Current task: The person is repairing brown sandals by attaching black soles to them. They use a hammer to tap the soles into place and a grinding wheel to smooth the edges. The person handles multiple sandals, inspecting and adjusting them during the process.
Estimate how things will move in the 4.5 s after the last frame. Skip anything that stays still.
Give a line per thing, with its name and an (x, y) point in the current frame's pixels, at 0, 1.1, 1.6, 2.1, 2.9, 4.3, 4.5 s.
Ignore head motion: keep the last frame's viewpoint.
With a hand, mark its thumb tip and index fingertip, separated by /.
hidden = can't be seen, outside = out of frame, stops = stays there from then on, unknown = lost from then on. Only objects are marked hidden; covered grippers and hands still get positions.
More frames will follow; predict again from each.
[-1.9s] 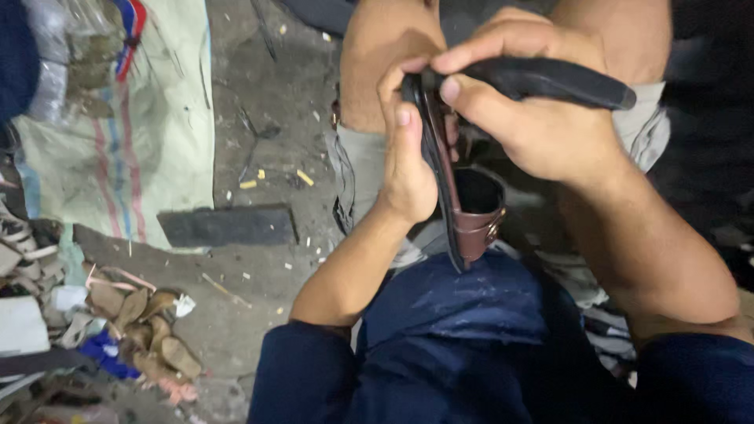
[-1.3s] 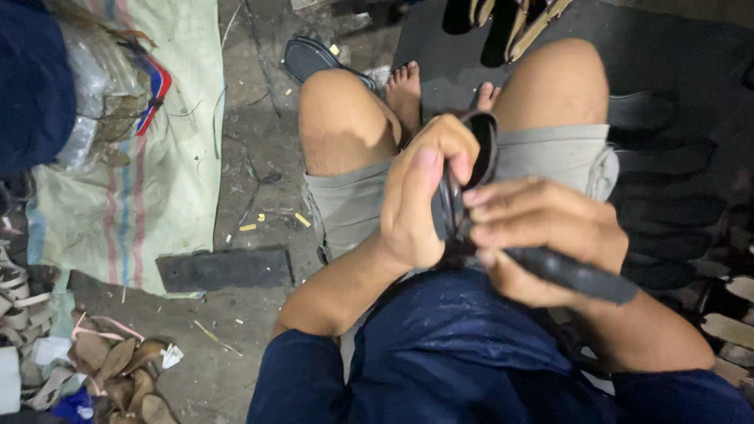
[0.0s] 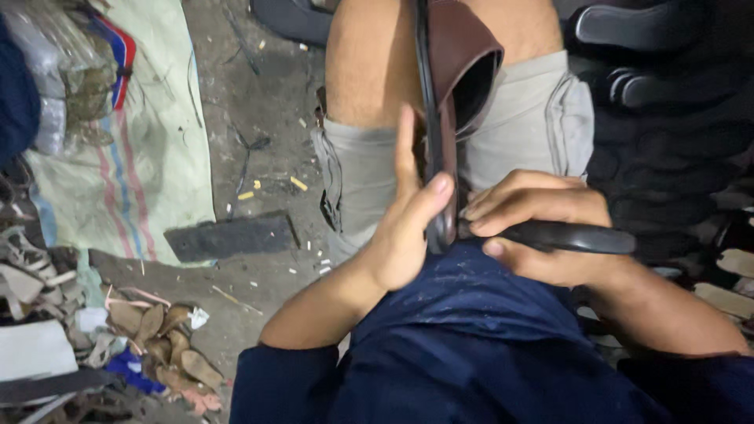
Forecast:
brown sandal with black sole and gold buckle: (445, 100) (376, 95) (376, 89) (396, 109) (376, 175) (404, 163) (402, 164)
black-handled hammer: (548, 237) (480, 230) (477, 173) (503, 161) (517, 218) (510, 207) (508, 238)
left hand: (431, 157)/(405, 98) (323, 174)/(332, 86) (356, 171)/(339, 84) (355, 181)/(399, 132) (342, 201)/(321, 100) (363, 125)/(348, 72) (361, 123)/(364, 76)
right hand: (486, 243)/(480, 226) (430, 222)/(428, 211) (421, 168)/(416, 149) (445, 200)/(430, 185) (463, 240)/(456, 232) (461, 217)/(464, 203) (456, 222)/(467, 207)

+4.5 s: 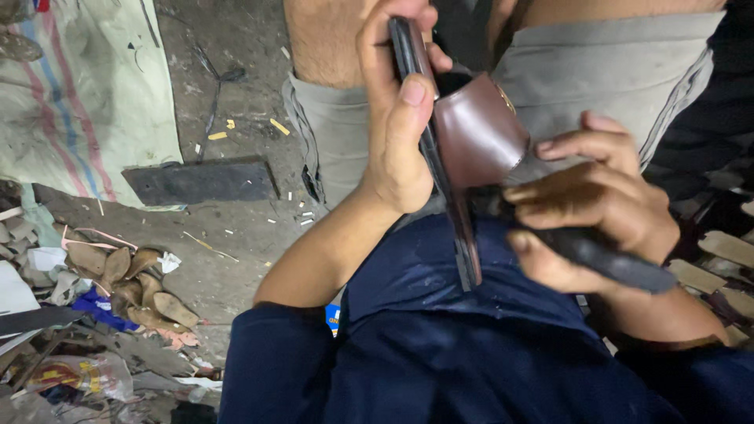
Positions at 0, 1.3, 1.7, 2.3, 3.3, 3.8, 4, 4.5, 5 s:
brown sandal with black sole and gold buckle: (454, 147) (466, 169) (524, 205) (485, 173) (606, 195) (581, 151) (574, 146) (501, 128) (542, 128)
black-handled hammer: (577, 247) (623, 265) (661, 289) (640, 248) (691, 330) (638, 282) (618, 266) (578, 231) (603, 249)
left hand: (410, 90)/(410, 19) outside/(458, 91) (482, 119)/(515, 156) (434, 61)/(479, 128) (548, 304)/(610, 104) (478, 261)/(491, 72) (505, 278)/(495, 102) (473, 101)/(486, 60) (486, 220)/(488, 70)
right hand: (509, 220)/(527, 205) (509, 222)/(549, 204) (528, 248)/(551, 243) (539, 222)/(568, 210) (574, 297)/(603, 274) (555, 262)/(572, 244) (546, 252)/(557, 235) (516, 218)/(524, 204) (526, 239)/(536, 221)

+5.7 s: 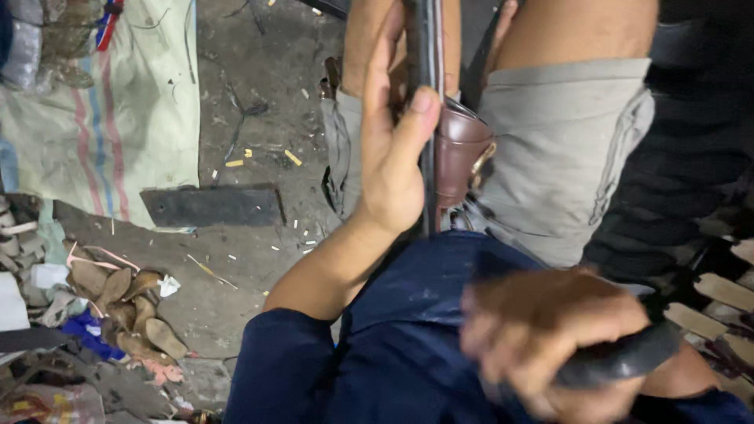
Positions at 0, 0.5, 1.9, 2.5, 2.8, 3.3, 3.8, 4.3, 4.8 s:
brown sandal with black sole and gold buckle: (445, 124) (442, 126) (421, 138) (408, 132) (409, 122) (444, 162) (453, 171) (453, 159) (463, 169)
black-handled hammer: (595, 363) (529, 262) (539, 271) (516, 262) (524, 237) hidden hidden hidden hidden
left hand: (427, 98)/(391, 26) (427, 116)/(390, 63) (426, 151)/(404, 108) (419, 149)/(406, 110) (412, 138)/(408, 103) (440, 127)/(446, 108) (444, 117)/(470, 115) (436, 115)/(477, 103) (460, 104)/(512, 122)
right hand: (541, 395)/(530, 384) (462, 217)/(477, 206) (465, 235)/(482, 222) (447, 217)/(459, 202) (451, 216)/(460, 198) (520, 232)/(504, 195) (472, 222)/(478, 228) (477, 226)/(485, 231) (508, 210)/(532, 142)

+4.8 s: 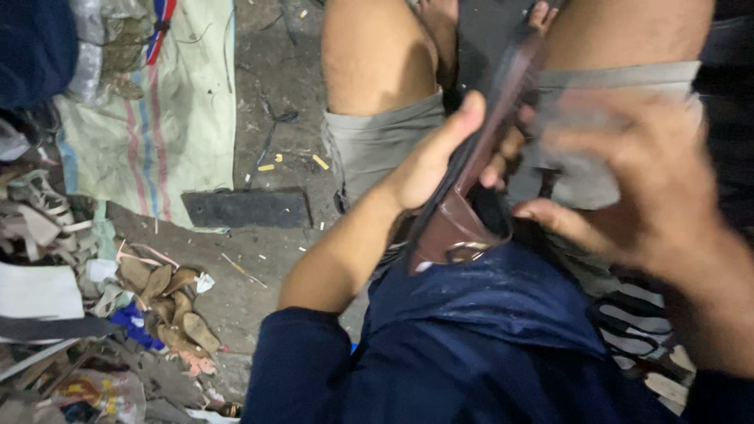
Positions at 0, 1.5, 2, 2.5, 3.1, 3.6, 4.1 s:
brown sandal with black sole and gold buckle: (477, 171) (752, 38) (704, 149) (725, 141) outside outside outside
left hand: (473, 106)/(528, 123) (604, 50)/(601, 23) (535, 85)/outside (627, 4)/outside outside outside outside
right hand: (517, 212)/(542, 143) (635, 67)/(659, 8) (605, 135)/(604, 114) (596, 159)/(603, 145) outside outside outside

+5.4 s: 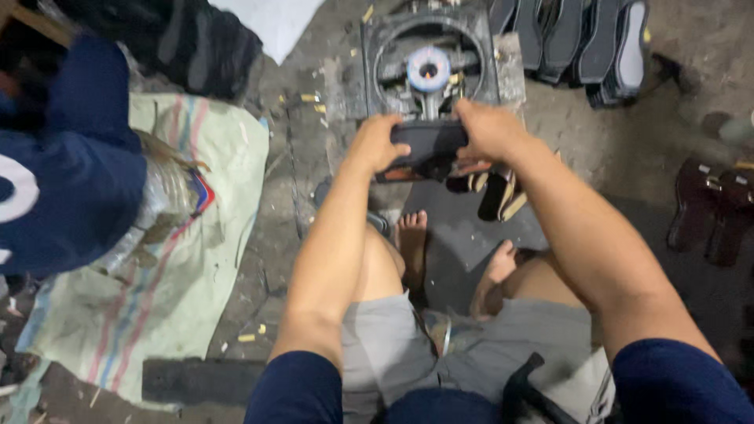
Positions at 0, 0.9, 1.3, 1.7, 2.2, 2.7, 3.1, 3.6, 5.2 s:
black sole: (429, 139) (432, 67) (456, 103) (426, 82) (416, 99) (539, 296) stops
brown sandal upper with tan underside: hidden hidden hidden hidden hidden (313, 311) (336, 289) (324, 190) (406, 79)
left hand: (409, 151)/(401, 118) (411, 109)/(392, 72) (420, 144)/(416, 110) (400, 137)/(384, 97) (396, 152)/(376, 115) (287, 239)/(276, 235) (350, 303)/(343, 297) (315, 215)/(315, 214) (444, 175)/(436, 161)
right hand: (458, 154)/(459, 118) (468, 100)/(477, 74) (494, 126)/(497, 100) (480, 119)/(476, 72) (482, 113)/(490, 57) (549, 309)/(550, 262) (585, 259)/(597, 234) (507, 242)/(508, 209) (429, 77)/(426, 63)

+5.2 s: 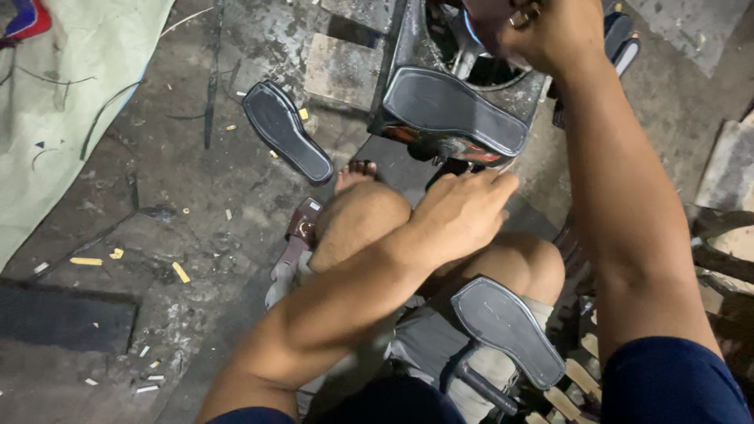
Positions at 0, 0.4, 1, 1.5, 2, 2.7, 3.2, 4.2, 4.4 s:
black sole: (508, 331) (508, 331) (508, 331) (508, 331) (508, 331) (508, 331) (534, 374) (456, 392) (456, 392)
brown sandal upper with tan underside: (501, 24) (531, 55) (500, 289) (470, 320) (467, 342) outside outside (440, 393) (441, 394)
left hand: (505, 212)/(505, 192) (501, 212)/(499, 192) (527, 337)/(534, 294) (511, 377)/(506, 348) (470, 342)/(474, 287) outside/(581, 399) (596, 423)/(608, 384) (476, 420)/(512, 387) (476, 423)/(512, 389)
right hand: (522, 40)/(530, 16) (560, 88)/(576, 68) (559, 364)/(544, 298) (503, 387)/(539, 357) (493, 415)/(486, 391) outside outside outside/(481, 401) outside/(481, 401)

